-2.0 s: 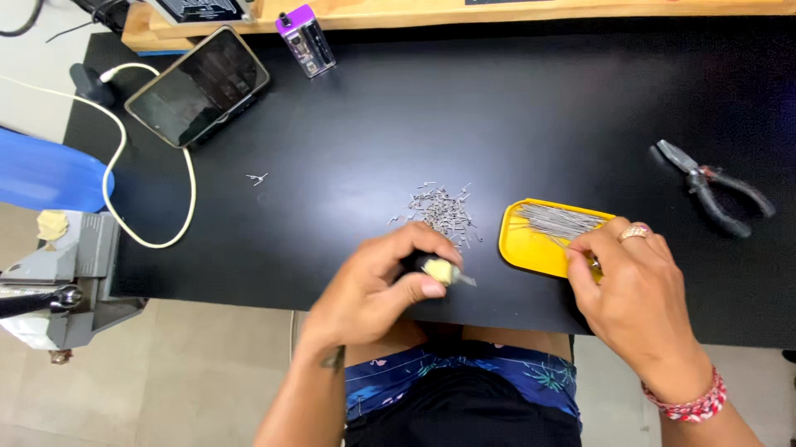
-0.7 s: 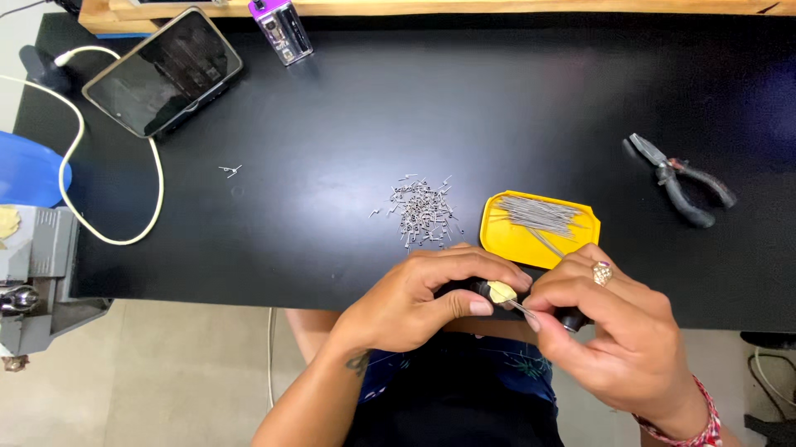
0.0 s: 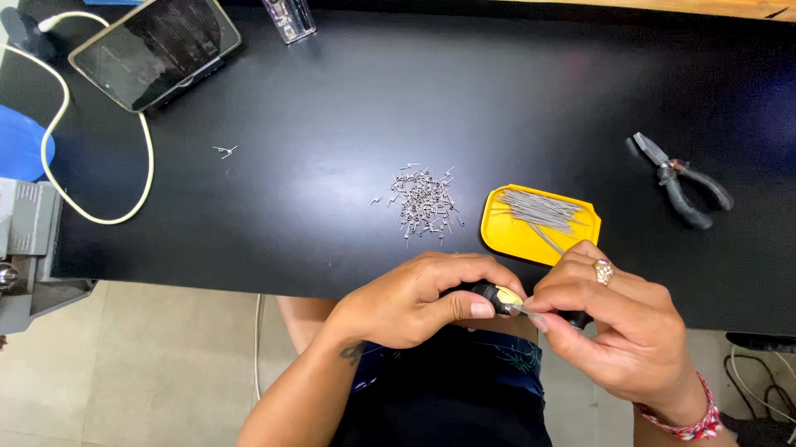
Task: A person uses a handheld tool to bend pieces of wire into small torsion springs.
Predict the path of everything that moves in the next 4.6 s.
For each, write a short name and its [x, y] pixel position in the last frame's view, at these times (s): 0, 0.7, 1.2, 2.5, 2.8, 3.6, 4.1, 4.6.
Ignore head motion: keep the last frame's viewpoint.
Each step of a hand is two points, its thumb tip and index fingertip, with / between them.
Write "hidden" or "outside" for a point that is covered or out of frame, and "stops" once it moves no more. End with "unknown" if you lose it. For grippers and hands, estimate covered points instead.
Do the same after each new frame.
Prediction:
black mandrel tool with pale yellow tip: [496, 297] [471, 271] [485, 276] [486, 282] [491, 280] [490, 264] [491, 259] [426, 221]
black cylindrical winding tool: [576, 318] [549, 264] [536, 271] [534, 283] [528, 276] [532, 263] [534, 257] [627, 250]
thin wire piece: [529, 313] [516, 291] [509, 278] [509, 301] [508, 277] [506, 262] [507, 258] hidden
left hand: [492, 304]/[518, 297] [480, 281]/[496, 265] [489, 284]/[504, 272] [482, 290]/[498, 278] [480, 288]/[497, 270] [474, 271]/[500, 253] [474, 267]/[495, 246] [442, 240]/[428, 233]
right hand: [531, 312]/[530, 310] [542, 282]/[542, 259] [539, 285]/[524, 284] [532, 301]/[543, 275] [544, 268]/[545, 298] [534, 275]/[538, 258] [531, 270]/[534, 259] [587, 244]/[586, 236]

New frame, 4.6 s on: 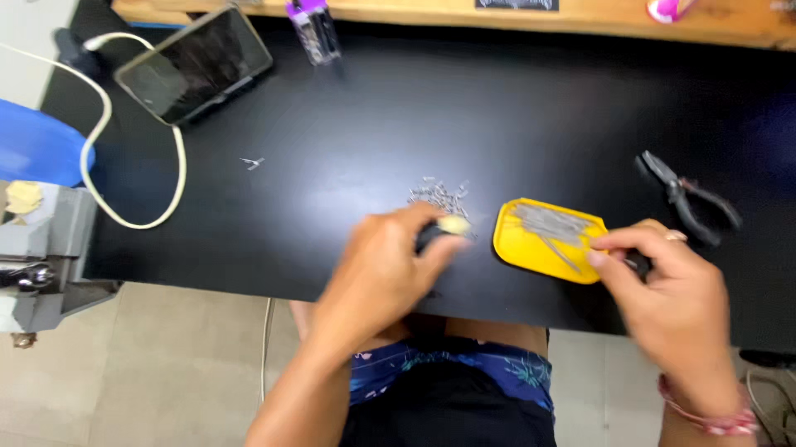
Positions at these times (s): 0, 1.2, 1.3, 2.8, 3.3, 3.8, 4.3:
black mandrel tool with pale yellow tip: [442, 230] [506, 288] [503, 285] [500, 287] [506, 279] [507, 271] [506, 265]
black cylindrical winding tool: [636, 262] [581, 326] [580, 326] [544, 287] [542, 278] [543, 270] [546, 265]
thin wire piece: hidden [531, 304] [529, 300] [521, 301] [518, 283] [520, 270] [523, 266]
left hand: [456, 248]/[443, 241] [502, 297]/[528, 278] [502, 298]/[524, 278] [489, 297]/[508, 278] [493, 279]/[519, 265] [490, 278]/[514, 261] [491, 276]/[512, 253]
right hand: [596, 255]/[595, 248] [545, 305]/[536, 302] [544, 305]/[534, 300] [541, 308]/[548, 276] [534, 295]/[550, 272] [541, 282]/[549, 264] [541, 276]/[544, 259]

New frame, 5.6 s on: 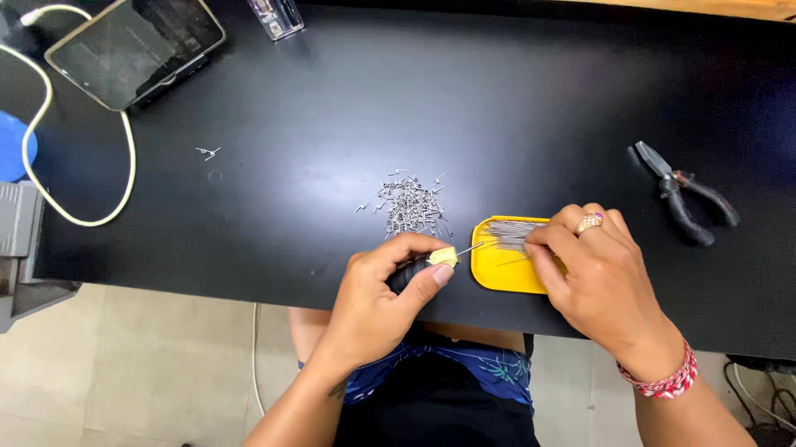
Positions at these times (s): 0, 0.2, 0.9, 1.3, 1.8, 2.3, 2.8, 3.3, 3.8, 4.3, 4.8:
black mandrel tool with pale yellow tip: [427, 264] [436, 251] [466, 297] [455, 292] [451, 280] [464, 289] [477, 289] [463, 278] [458, 284] [457, 295] [467, 307]
black cylindrical winding tool: hidden hidden [542, 337] [539, 327] [533, 275] [515, 287] [512, 285] [516, 275] [518, 280] [515, 296] [518, 306]
thin wire piece: hidden hidden [496, 314] [491, 296] [489, 303] [487, 309] [489, 285] [488, 276] [487, 283] [486, 296] [492, 323]
left hand: [446, 269]/[449, 256] [461, 274]/[454, 235] [464, 308]/[493, 282] [476, 311]/[476, 281] [457, 292]/[475, 272] [460, 299]/[477, 278] [460, 288]/[490, 275] [458, 290]/[477, 246] [471, 307]/[483, 274] [478, 316]/[477, 283] [474, 319]/[500, 293]
right hand: [535, 241]/[538, 244] [544, 243]/[547, 250] [508, 309]/[500, 316] [501, 302]/[497, 299] [531, 292]/[531, 269] [516, 305]/[524, 277] [533, 282]/[522, 280] [510, 292]/[514, 261] [510, 294]/[515, 267] [508, 313]/[518, 284] [527, 305]/[539, 314]

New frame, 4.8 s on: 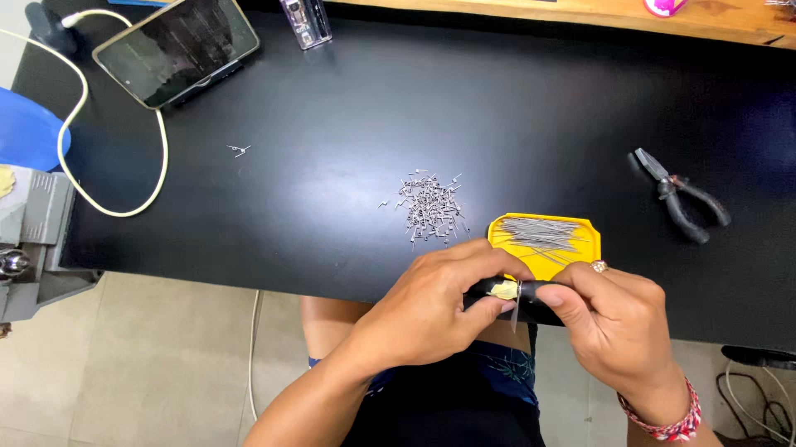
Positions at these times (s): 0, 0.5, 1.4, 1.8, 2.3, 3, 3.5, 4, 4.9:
black mandrel tool with pale yellow tip: [495, 291] [487, 284] [491, 295] [492, 290] [496, 286] [502, 276] [504, 271] [505, 270] [415, 220]
black cylindrical winding tool: [537, 294] [536, 284] [539, 300] [540, 294] [542, 286] [537, 276] [540, 272] [545, 272] [622, 267]
thin wire piece: [516, 308] [516, 286] [517, 298] [515, 303] [515, 306] [513, 283] [516, 270] [519, 269] hidden
left hand: [501, 302]/[527, 276] [499, 300]/[512, 275] [507, 312]/[509, 291] [495, 302]/[517, 277] [492, 298]/[511, 274] [497, 280]/[512, 264] [495, 274]/[515, 260] [504, 275]/[523, 253] [420, 238]/[454, 181]
right hand: [548, 291]/[556, 303] [536, 297]/[535, 283] [533, 313]/[542, 295] [541, 313]/[551, 283] [537, 303]/[549, 276] [542, 287]/[545, 273] [536, 286]/[546, 265] [537, 287]/[548, 257] [590, 254]/[584, 250]

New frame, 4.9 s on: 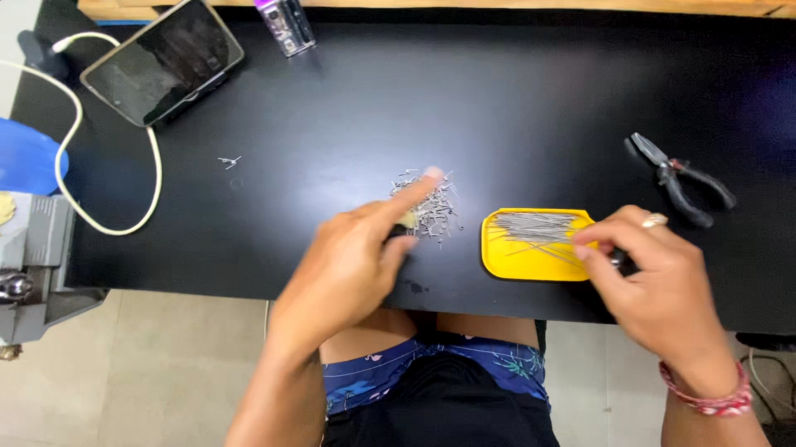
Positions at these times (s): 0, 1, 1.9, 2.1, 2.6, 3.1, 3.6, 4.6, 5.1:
black mandrel tool with pale yellow tip: [402, 223] [486, 289] [463, 271] [462, 269] [474, 273] [480, 282] [484, 287] [494, 274] [495, 270]
black cylindrical winding tool: [619, 258] [579, 323] [530, 301] [546, 269] [545, 270] [525, 281] [531, 286] [531, 272] [536, 266]
thin wire piece: hidden [524, 304] [497, 285] [489, 277] [496, 281] [502, 284] [508, 307] [508, 272] [509, 265]
left hand: [409, 241]/[438, 181] [487, 301]/[511, 277] [482, 282]/[492, 262] [472, 280]/[486, 260] [487, 284]/[495, 270] [488, 293]/[497, 275] [484, 298]/[492, 279] [484, 275]/[507, 262] [487, 275]/[509, 254]
right hand: [586, 247]/[580, 243] [543, 300]/[554, 315] [512, 299]/[505, 279] [538, 282]/[540, 260] [539, 286]/[537, 267] [533, 294]/[520, 294] [530, 300]/[530, 279] [523, 292]/[540, 259] [532, 280]/[537, 257]

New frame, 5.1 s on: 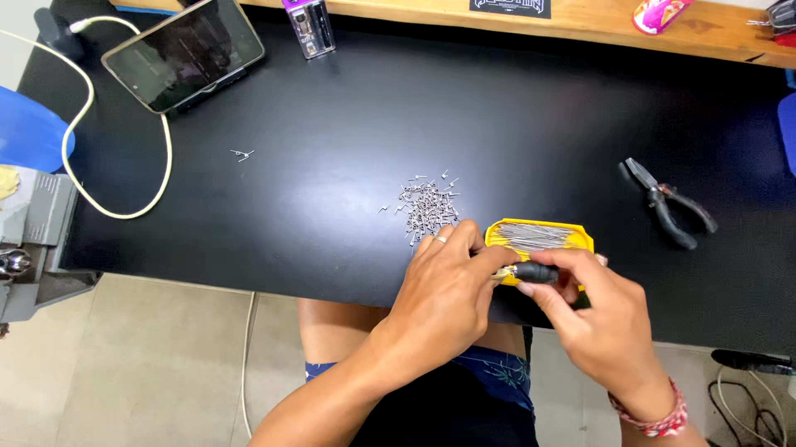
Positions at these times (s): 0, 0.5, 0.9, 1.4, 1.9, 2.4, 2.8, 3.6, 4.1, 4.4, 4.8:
black mandrel tool with pale yellow tip: [500, 273] [467, 239] [414, 218] [491, 268] [512, 286] [499, 279] [484, 270] [499, 278] [508, 275] stops
black cylindrical winding tool: [536, 273] [654, 260] [627, 272] [597, 286] [586, 317] [578, 318] [548, 288] [539, 280] stops
thin wire piece: hidden hidden hidden hidden [533, 304] [530, 289] [516, 287] [518, 293] [518, 282] [519, 283] [522, 277]
left hand: [492, 278]/[515, 259] [489, 251]/[482, 231] [432, 225]/[421, 219] [496, 283]/[509, 259] [509, 292]/[537, 276] [510, 300]/[518, 272] [490, 282]/[511, 265] [494, 289]/[510, 270] [493, 275]/[521, 262] [493, 276]/[530, 264] [496, 276]/[533, 256]
right hand: [532, 287]/[537, 265] [612, 265]/[626, 252] [560, 255]/[558, 256] [567, 268]/[569, 274] [547, 307]/[549, 308] [535, 301]/[533, 297] [527, 295]/[530, 283] [542, 299]/[544, 270] [534, 292]/[548, 264] [556, 257]/[543, 298] [555, 262]/[558, 315]

